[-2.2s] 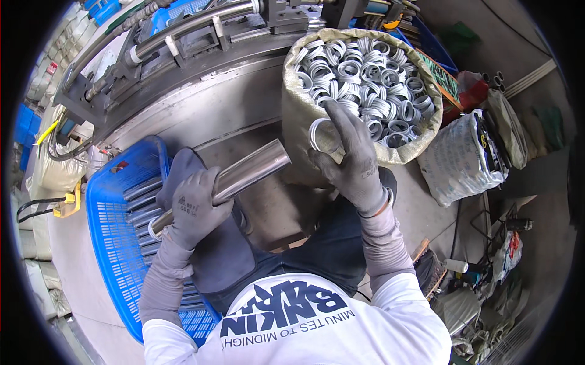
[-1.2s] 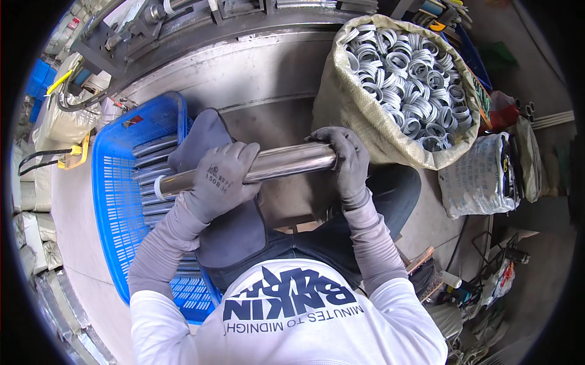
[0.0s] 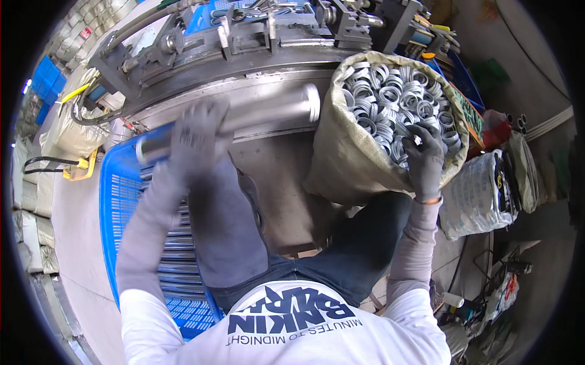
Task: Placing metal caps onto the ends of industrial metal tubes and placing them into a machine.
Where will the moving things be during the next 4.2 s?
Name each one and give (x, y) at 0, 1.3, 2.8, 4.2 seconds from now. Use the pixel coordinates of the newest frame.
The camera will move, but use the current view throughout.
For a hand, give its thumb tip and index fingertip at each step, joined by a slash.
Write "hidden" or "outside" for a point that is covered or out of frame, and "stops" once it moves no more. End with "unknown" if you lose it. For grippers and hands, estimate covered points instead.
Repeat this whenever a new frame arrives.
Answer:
shiny steel tube: (229, 123) (254, 21) stops
shiny steel tube: hidden hidden (170, 166) (235, 148)
light gray threaded ring cap: (141, 151) (184, 38) stops
light gray threaded ring cap: (312, 103) hidden hidden (320, 11)
light gray threaded ring cap: (416, 140) (366, 143) (312, 166) (336, 168)
left hand: (226, 134)/(226, 100) (176, 168)/(168, 152) (174, 178)/(166, 157) (172, 139)/(195, 117)
right hand: (411, 138)/(413, 125) (369, 161)/(371, 121) (322, 149)/(297, 153) (332, 159)/(335, 140)

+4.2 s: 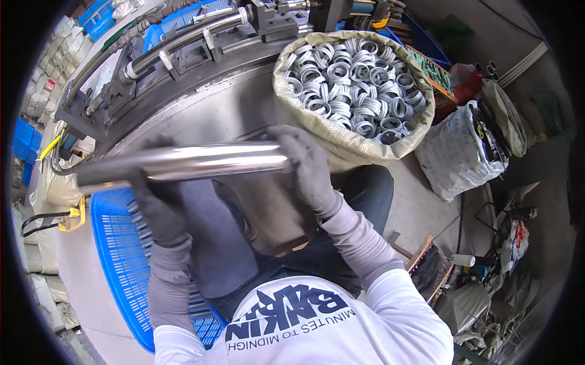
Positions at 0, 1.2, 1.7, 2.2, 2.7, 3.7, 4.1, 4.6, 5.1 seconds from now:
shiny steel tube: (187, 162) (212, 205) (215, 203) (208, 199) (208, 202) (151, 49) (161, 46) (175, 42) (175, 42)
light gray threaded ring cap: (291, 157) (150, 240) (148, 239) (146, 241) (146, 240) hidden hidden (126, 73) (126, 73)
light gray threaded ring cap: hidden (280, 170) (275, 173) (266, 166) (268, 169) hidden hidden (239, 15) (239, 15)
light gray threaded ring cap: hidden hidden hidden hidden hidden (286, 156) (292, 152) (299, 156) (310, 152)
left hand: (132, 170)/(148, 143) (229, 209)/(221, 183) (230, 210)/(224, 181) (216, 212)/(205, 186) (218, 216)/(208, 187) (175, 39)/(174, 25) (190, 43)/(180, 28) (191, 76)/(189, 56) (164, 252)/(157, 245)
right hand: (285, 149)/(282, 129) (280, 153)/(259, 157) (273, 155)/(261, 160) (363, 65)/(370, 51) (366, 71)/(366, 61) (303, 145)/(282, 149) (308, 142)/(285, 144) (311, 146)/(293, 139) (311, 155)/(306, 139)

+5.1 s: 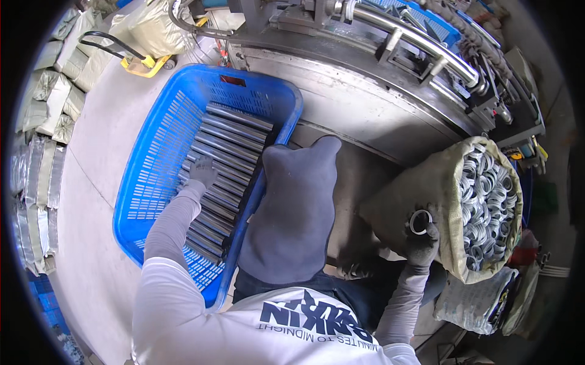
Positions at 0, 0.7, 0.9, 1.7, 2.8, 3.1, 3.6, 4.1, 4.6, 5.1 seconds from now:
shiny steel tube: hidden (216, 178) (220, 187) (344, 214) (338, 100) (370, 205) (359, 214) (355, 220) (365, 218) (347, 208)
light gray threaded ring cap: (420, 222) (403, 206) (405, 203) (424, 243) (382, 204) (317, 223) (302, 211) (286, 207) (291, 212) (273, 200)
light gray threaded ring cap: hidden hidden hidden hidden hidden hidden (416, 228) (406, 228) (405, 218) (401, 217)
left hand: (213, 172)/(210, 160) (236, 188)/(236, 184) (227, 192)/(223, 189) (353, 224)/(364, 204) (326, 84)/(336, 60) (349, 202)/(367, 178) (349, 218)/(365, 194) (345, 223)/(361, 199) (335, 214)/(353, 188) (327, 214)/(343, 187)
right hand: (421, 226)/(424, 209) (407, 214)/(410, 202) (419, 203)/(403, 190) (405, 217)/(392, 205) (490, 185)/(498, 183) (493, 175)/(504, 184) (423, 229)/(426, 207) (423, 225)/(409, 212) (429, 212)/(434, 198) (489, 190)/(502, 190)

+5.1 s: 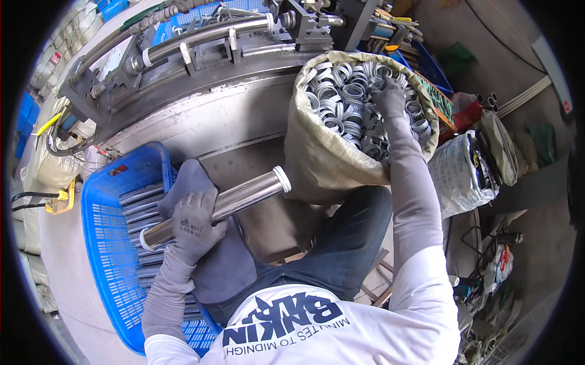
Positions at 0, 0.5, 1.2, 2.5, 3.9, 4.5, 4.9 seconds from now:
shiny steel tube: (216, 207) (215, 208) (202, 23) (204, 35) stops
shiny steel tube: hidden hidden hidden (166, 270) (211, 219) (122, 153) (221, 200)
light gray threaded ring cap: (146, 239) (145, 241) (130, 52) hidden (145, 59) stops
light gray threaded ring cap: (282, 179) (280, 180) (278, 13) (268, 22) stops
light gray threaded ring cap: hidden (359, 129) (297, 177) (300, 179) hidden (229, 194) (155, 239)
left hand: (222, 221)/(213, 193) (219, 220)/(212, 191) (211, 31)/(215, 10) (186, 266)/(179, 257) (250, 215)/(246, 195) (117, 148)/(127, 120) (232, 210)/(225, 185)
right hand: (369, 91)/(383, 81) (360, 139)/(358, 106) (301, 164)/(287, 171) (298, 170)/(290, 169) (271, 181)/(261, 183) (326, 92)/(333, 77) (344, 62)/(353, 63)

